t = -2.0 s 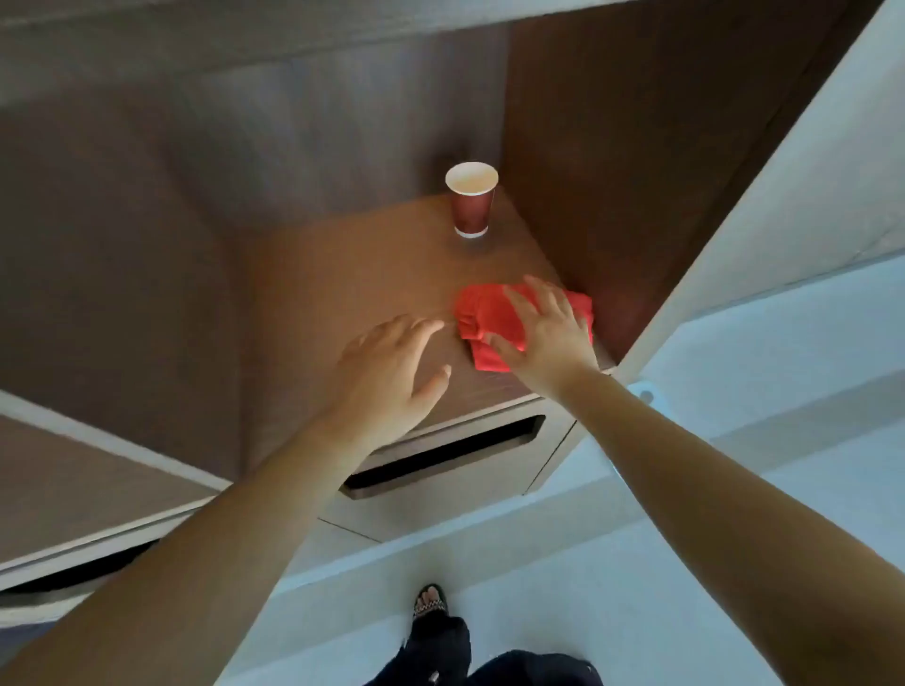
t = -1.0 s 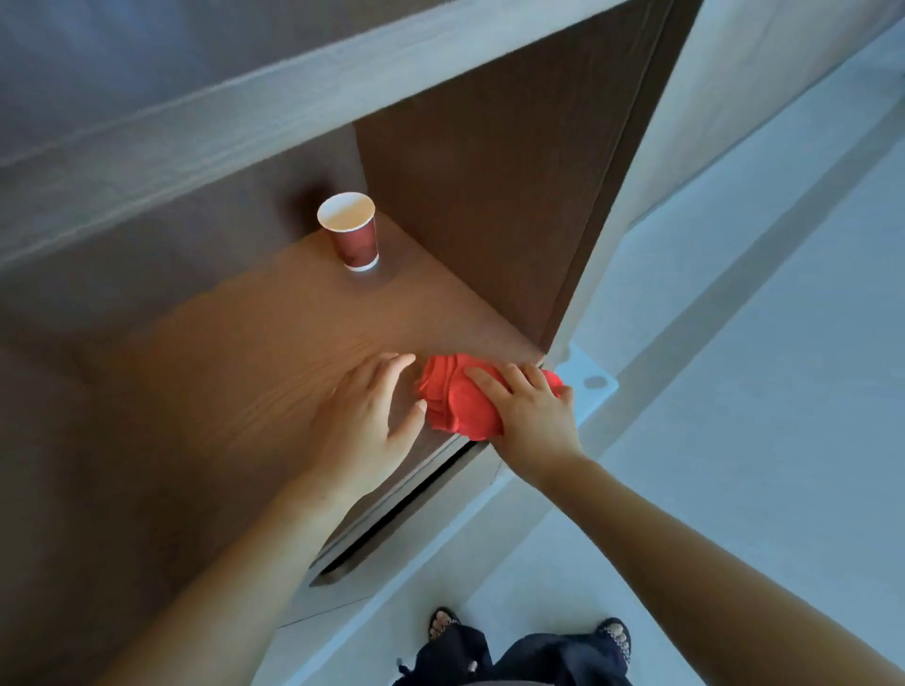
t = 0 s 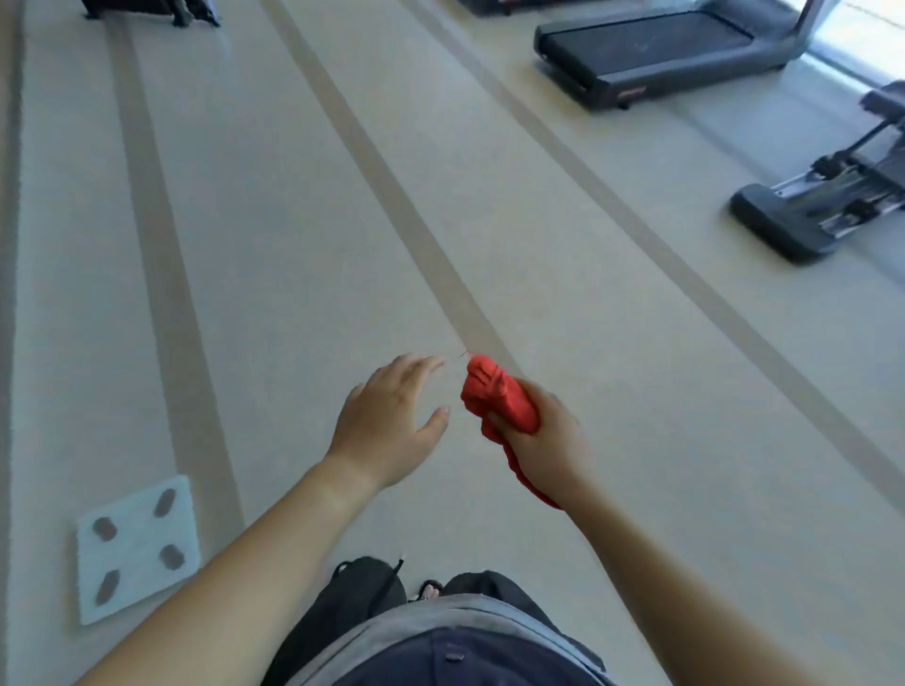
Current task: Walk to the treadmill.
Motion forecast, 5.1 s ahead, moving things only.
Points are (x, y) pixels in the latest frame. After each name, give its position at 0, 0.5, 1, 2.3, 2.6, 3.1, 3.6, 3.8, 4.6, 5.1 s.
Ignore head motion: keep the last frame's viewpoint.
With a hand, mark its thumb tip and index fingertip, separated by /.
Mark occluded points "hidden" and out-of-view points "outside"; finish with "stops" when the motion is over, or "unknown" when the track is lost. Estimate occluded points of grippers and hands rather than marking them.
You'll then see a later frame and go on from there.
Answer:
red towel: (506, 413) (518, 240) (524, 134) outside outside outside outside outside outside outside
left hand: (444, 403)/(440, 354) (462, 226)/(465, 200) (484, 110)/(491, 93) outside outside outside outside outside outside outside
right hand: (493, 413)/(488, 389) (509, 223)/(510, 224) (518, 117)/(522, 120) outside outside outside outside outside outside outside

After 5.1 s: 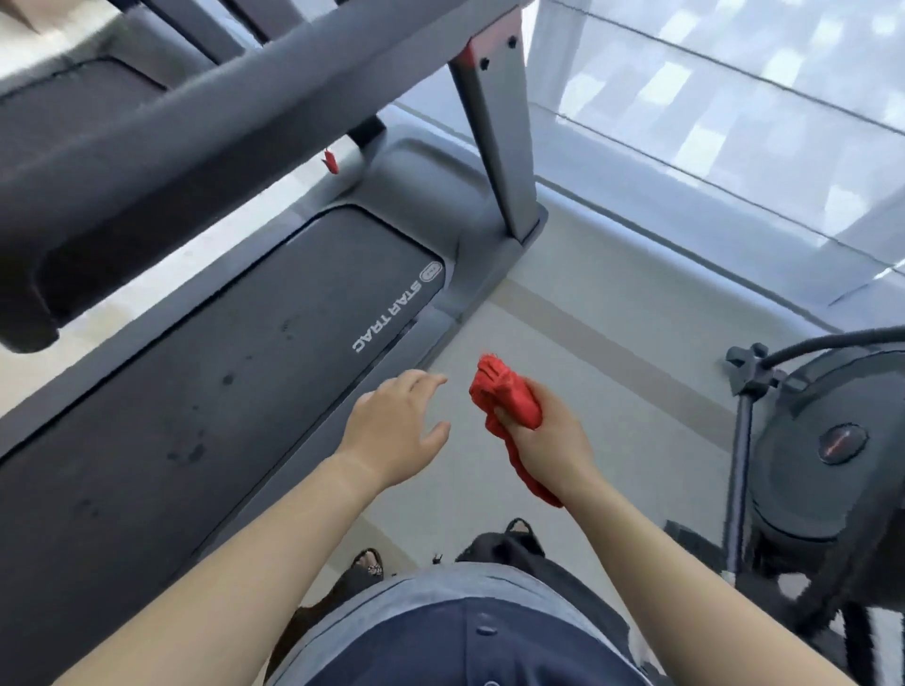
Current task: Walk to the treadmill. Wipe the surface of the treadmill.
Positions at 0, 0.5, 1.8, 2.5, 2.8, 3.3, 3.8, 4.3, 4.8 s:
red towel: (511, 410) (490, 313) (408, 324) (400, 298) (396, 283) (396, 281) (414, 277) stops
left hand: (447, 417)/(444, 369) (445, 328)/(429, 295) (383, 327)/(376, 313) (381, 311)/(373, 298) (381, 296)/(370, 286) (380, 294)/(369, 284) (386, 290)/(375, 279) stops
right hand: (498, 406)/(502, 383) (486, 318)/(480, 292) (403, 321)/(404, 303) (396, 310)/(385, 293) (386, 285)/(383, 267) (393, 287)/(383, 269) (409, 277)/(407, 263) (408, 281)/(409, 262) (406, 276)/(399, 262)

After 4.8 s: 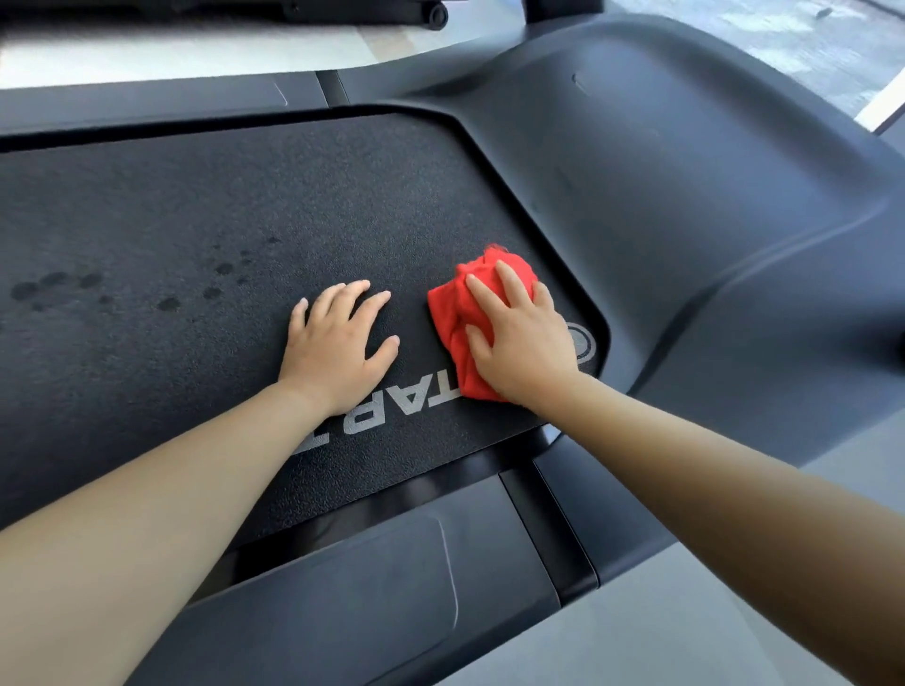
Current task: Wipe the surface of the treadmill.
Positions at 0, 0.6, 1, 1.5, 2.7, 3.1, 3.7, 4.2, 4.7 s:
red towel: (489, 324) (501, 331) (495, 308) (496, 302) (427, 190) (408, 324) (361, 240) (365, 193) (358, 146)
left hand: (393, 334)/(383, 289) (392, 334)/(384, 289) (394, 335)/(385, 291) (412, 303)/(410, 262) (373, 186)/(361, 159) (327, 277)/(331, 241) (288, 306)/(280, 261) (303, 201)/(294, 170) (303, 201)/(298, 171)
right hand: (468, 323)/(469, 274) (476, 333)/(484, 283) (465, 315)/(474, 257) (474, 310)/(475, 254) (407, 197)/(415, 155) (383, 338)/(397, 282) (332, 242)/(338, 190) (342, 187)/(348, 143) (337, 141)/(345, 106)

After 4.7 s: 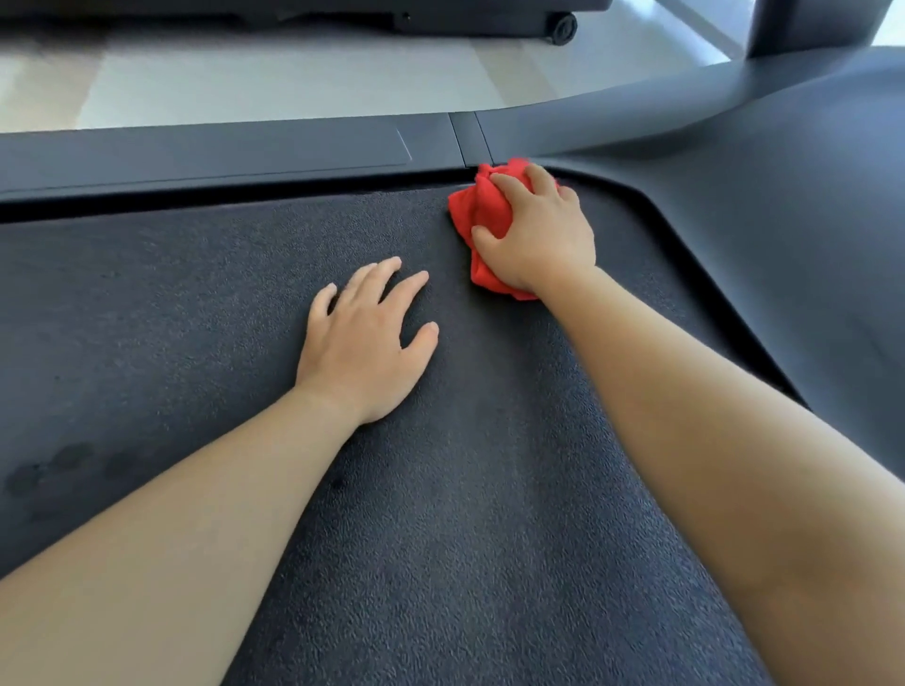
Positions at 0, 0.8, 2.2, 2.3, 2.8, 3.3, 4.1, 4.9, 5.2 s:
red towel: (505, 229) outside (397, 264) (391, 243) (384, 414) (334, 483) (344, 245) (196, 677) (218, 607)
left hand: (430, 321)/(424, 270) outside/(303, 625) (306, 360)/(305, 300) (308, 359)/(307, 301) (287, 360)/(296, 311) (239, 397)/(245, 339) (246, 331)/(251, 283) outside/(76, 585) outside/(70, 590)
right hand: (480, 225)/(494, 173) outside/(440, 584) (371, 243)/(380, 200) (368, 220)/(376, 181) (352, 403)/(360, 345) (294, 464)/(308, 388) (316, 235)/(324, 191) (147, 673)/(170, 554) (167, 622)/(184, 516)

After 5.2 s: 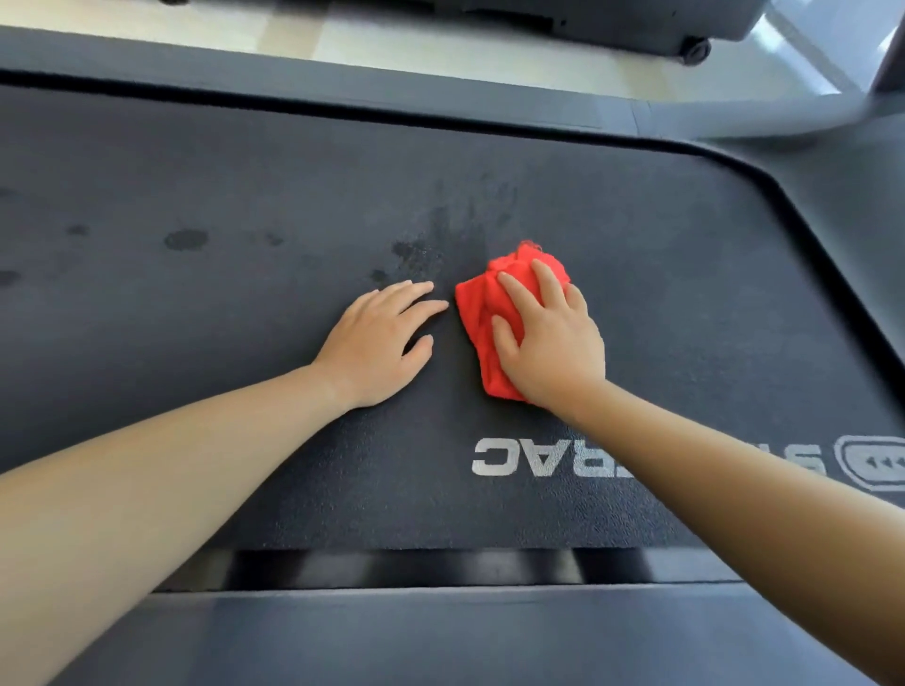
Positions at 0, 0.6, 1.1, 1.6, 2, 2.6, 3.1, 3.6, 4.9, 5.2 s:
red towel: (516, 322) (510, 362) (494, 246) (491, 160) (489, 217) (453, 229) (451, 157) (407, 289) (365, 351) (367, 454)
left hand: (427, 335)/(441, 299) (422, 325)/(429, 284) (425, 242)/(425, 205) (420, 207)/(424, 175) (421, 207)/(421, 177) (378, 209)/(375, 176) (376, 186)/(372, 156) (357, 210)/(361, 183) (272, 332)/(283, 291) (273, 332)/(282, 292)
right hand: (498, 318)/(503, 276) (494, 353)/(493, 306) (481, 230)/(484, 195) (485, 139)/(490, 116) (473, 204)/(479, 172) (439, 210)/(443, 178) (438, 140)/(450, 115) (390, 278)/(403, 242) (340, 343)/(349, 295) (339, 459)/(350, 393)

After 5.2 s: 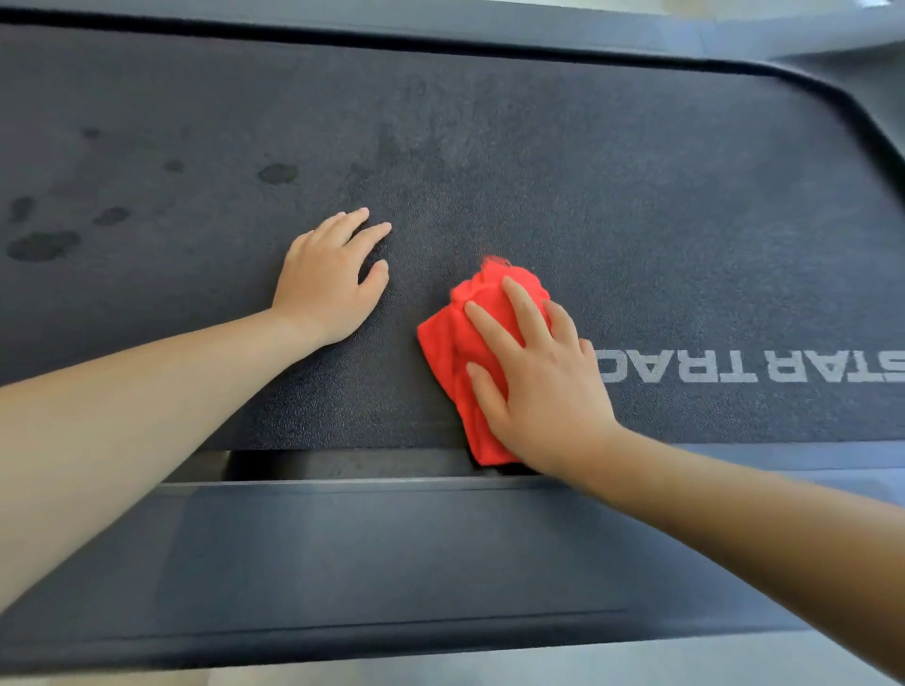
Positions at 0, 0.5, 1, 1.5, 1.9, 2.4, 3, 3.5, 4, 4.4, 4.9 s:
red towel: (492, 362) (468, 326) (427, 196) (434, 85) (434, 100) (403, 236) (353, 225) (351, 333) (353, 186) (365, 99) (342, 149)
left hand: (379, 259)/(382, 221) (361, 265)/(367, 224) (352, 159)/(349, 121) (354, 112)/(344, 84) (354, 112)/(345, 84) (334, 198)/(338, 167) (256, 271)/(259, 226) (251, 270)/(254, 228) (272, 183)/(269, 146) (302, 111)/(297, 82) (290, 112)/(297, 87)
right hand: (470, 366)/(468, 309) (444, 317)/(444, 263) (403, 172)/(411, 134) (417, 62)/(429, 39) (413, 81)/(423, 52) (376, 224)/(391, 187) (324, 215)/(334, 177) (316, 326)/(327, 267) (327, 164)/(339, 126) (348, 70)/(358, 45) (321, 137)/(332, 103)

